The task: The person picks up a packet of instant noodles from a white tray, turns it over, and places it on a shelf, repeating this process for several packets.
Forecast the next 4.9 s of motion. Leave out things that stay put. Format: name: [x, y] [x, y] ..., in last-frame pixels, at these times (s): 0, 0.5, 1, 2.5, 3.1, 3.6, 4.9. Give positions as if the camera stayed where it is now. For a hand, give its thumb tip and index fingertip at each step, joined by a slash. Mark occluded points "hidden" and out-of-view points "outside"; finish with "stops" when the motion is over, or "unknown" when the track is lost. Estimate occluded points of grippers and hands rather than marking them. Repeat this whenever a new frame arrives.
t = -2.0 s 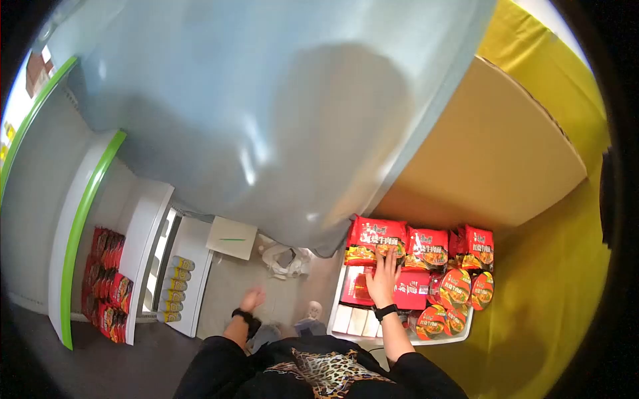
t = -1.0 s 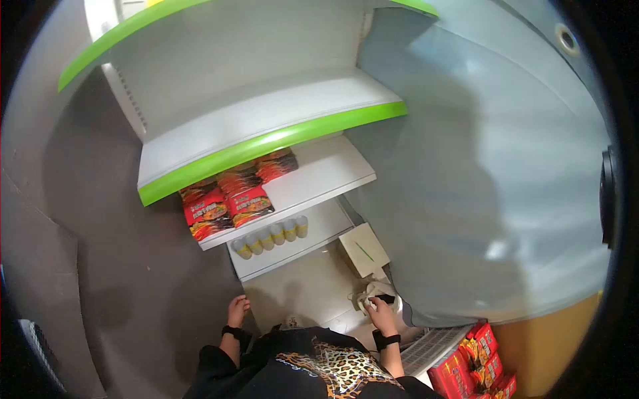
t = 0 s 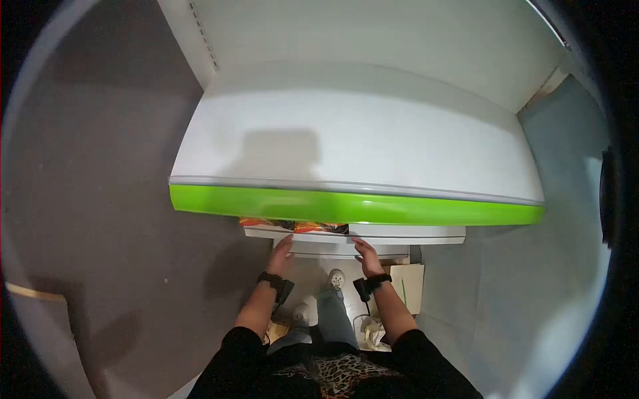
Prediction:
red instant noodle packet: [321, 227] [329, 245] [335, 324] outside outside outside outside
left hand: [289, 244]/[292, 237] [295, 245]/[295, 242] [303, 330]/[304, 313] outside outside outside [272, 352]/[277, 341]
right hand: [357, 244]/[353, 238] [346, 250]/[346, 248] [356, 344]/[354, 331] outside outside outside [384, 396]/[398, 390]

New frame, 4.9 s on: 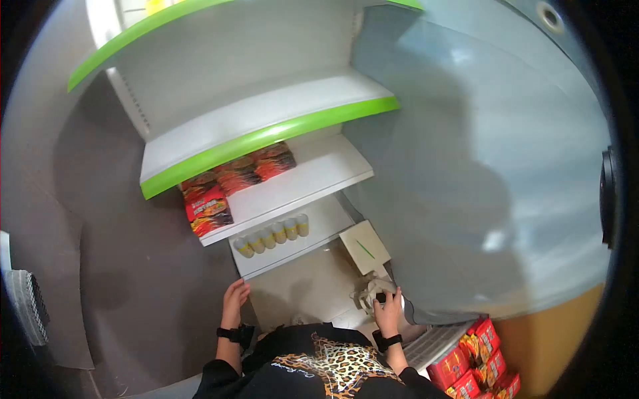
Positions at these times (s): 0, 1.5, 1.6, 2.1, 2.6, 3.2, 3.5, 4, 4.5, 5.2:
red instant noodle packet: [208, 210] [216, 218] [219, 221] [259, 256] [299, 277] [295, 277] [295, 280] [310, 297] [319, 305] [303, 301]
left hand: [241, 287]/[243, 281] [200, 221]/[195, 224] [205, 227]/[204, 228] [240, 275]/[238, 267] [270, 289]/[275, 279] [270, 270]/[280, 266] [275, 267]/[287, 266] [293, 280]/[307, 283] [303, 284]/[315, 287] [218, 204]/[225, 202]
right hand: [376, 303]/[386, 291] [236, 215]/[233, 208] [241, 215]/[238, 211] [290, 254]/[284, 251] [332, 285]/[328, 280] [315, 307]/[318, 300] [310, 316]/[311, 313] [316, 336]/[327, 336] [294, 320]/[318, 314] [277, 258]/[289, 250]

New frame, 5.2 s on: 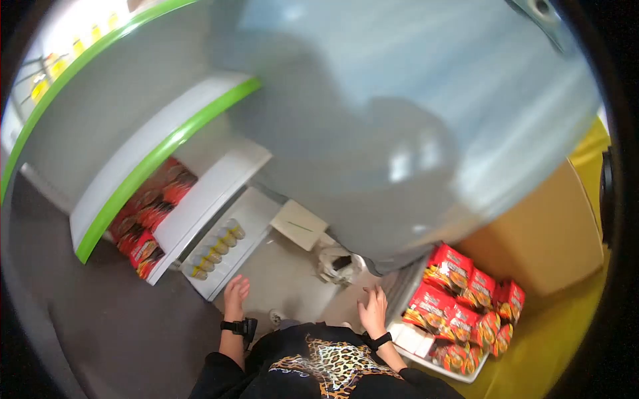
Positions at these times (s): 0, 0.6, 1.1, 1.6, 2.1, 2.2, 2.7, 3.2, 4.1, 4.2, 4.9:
red instant noodle packet: [146, 253] [146, 253] [146, 253] [147, 251] [163, 254] [163, 252] [203, 270] [237, 281] [249, 287] [247, 290] [265, 298]
left hand: [239, 284]/[240, 276] [166, 327]/[167, 322] [157, 338]/[158, 333] [124, 263]/[118, 266] [140, 266]/[142, 265] [140, 268]/[140, 269] [167, 294]/[176, 291] [196, 301]/[201, 298] [205, 273]/[208, 273] [204, 270]/[208, 271] [233, 273]/[237, 275]
right hand: [361, 301]/[368, 289] [245, 281]/[245, 270] [224, 260]/[221, 251] [163, 236]/[159, 231] [159, 250]/[160, 250] [161, 249]/[159, 248] [209, 256]/[202, 256] [267, 280]/[266, 283] [260, 310]/[263, 312] [258, 314]/[260, 318] [292, 330]/[295, 333]

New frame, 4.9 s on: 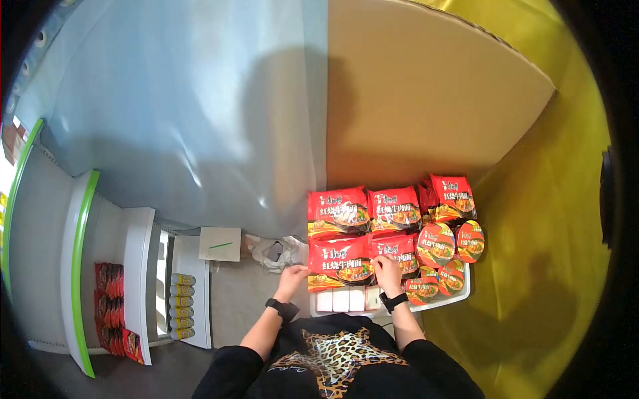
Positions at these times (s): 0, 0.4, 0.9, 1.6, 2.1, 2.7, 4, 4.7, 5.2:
red instant noodle packet: [340, 263] [361, 247] stops
red instant noodle packet: [133, 345] [133, 345] [133, 345] [133, 345] [133, 345] [133, 345] [179, 341] [208, 309] [252, 276]
left hand: [309, 269]/[310, 269] [305, 266]/[308, 266] [209, 312]/[214, 311] [148, 395]/[153, 393] outside [107, 374]/[110, 372] [148, 377]/[150, 375] [163, 331]/[166, 331] [219, 280]/[220, 283]
right hand: [374, 261]/[376, 263] [380, 256]/[388, 254] [338, 246]/[345, 243] [143, 307]/[141, 299] [145, 303]/[144, 299] [112, 309]/[114, 310] [156, 318]/[158, 321] [220, 287]/[222, 290] [293, 252]/[293, 253]

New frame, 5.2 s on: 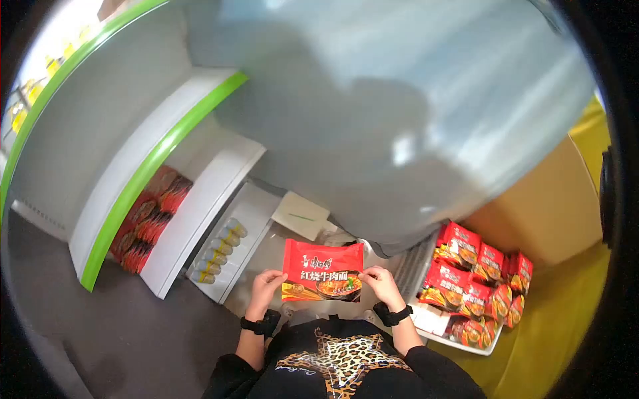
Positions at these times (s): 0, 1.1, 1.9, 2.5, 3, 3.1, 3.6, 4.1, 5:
red instant noodle packet: [323, 271] [485, 302] [481, 298] [472, 298] stops
left hand: [285, 276]/[285, 278] [474, 300]/[471, 297] [462, 296]/[460, 294] [253, 289]/[246, 282] [194, 333]/[191, 330] [194, 338]/[191, 335] [190, 338]/[189, 338] [159, 257]/[163, 256] [166, 243]/[171, 242]
right hand: [361, 276]/[362, 275] [503, 313]/[501, 314] [486, 309]/[499, 301] [435, 289]/[447, 273] [298, 286]/[296, 269] [291, 280]/[289, 265] [235, 237]/[231, 226] [200, 201]/[203, 205] [190, 204]/[192, 209]

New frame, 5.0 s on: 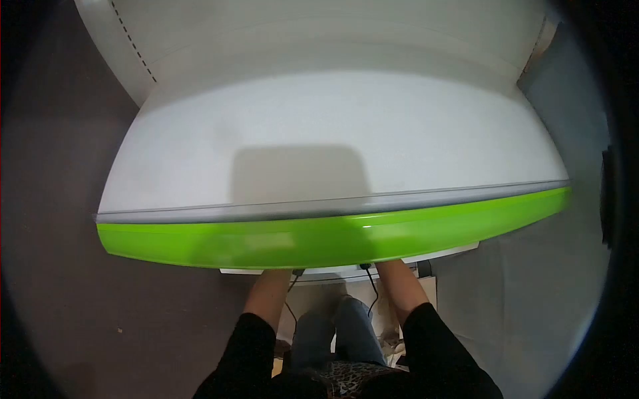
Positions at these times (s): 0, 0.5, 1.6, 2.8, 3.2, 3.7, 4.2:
red instant noodle packet: hidden hidden hidden [298, 253] [309, 274] [379, 382] outside
left hand: [292, 229]/[298, 231] [302, 258]/[306, 261] [244, 223]/[251, 226] [263, 275]/[270, 269] [278, 301]/[295, 297] [358, 356]/[367, 355] outside
right hand: [369, 219]/[363, 225] [369, 248]/[363, 249] [379, 301]/[373, 303] [334, 261]/[340, 263] [354, 303]/[348, 296] outside/[412, 383] outside

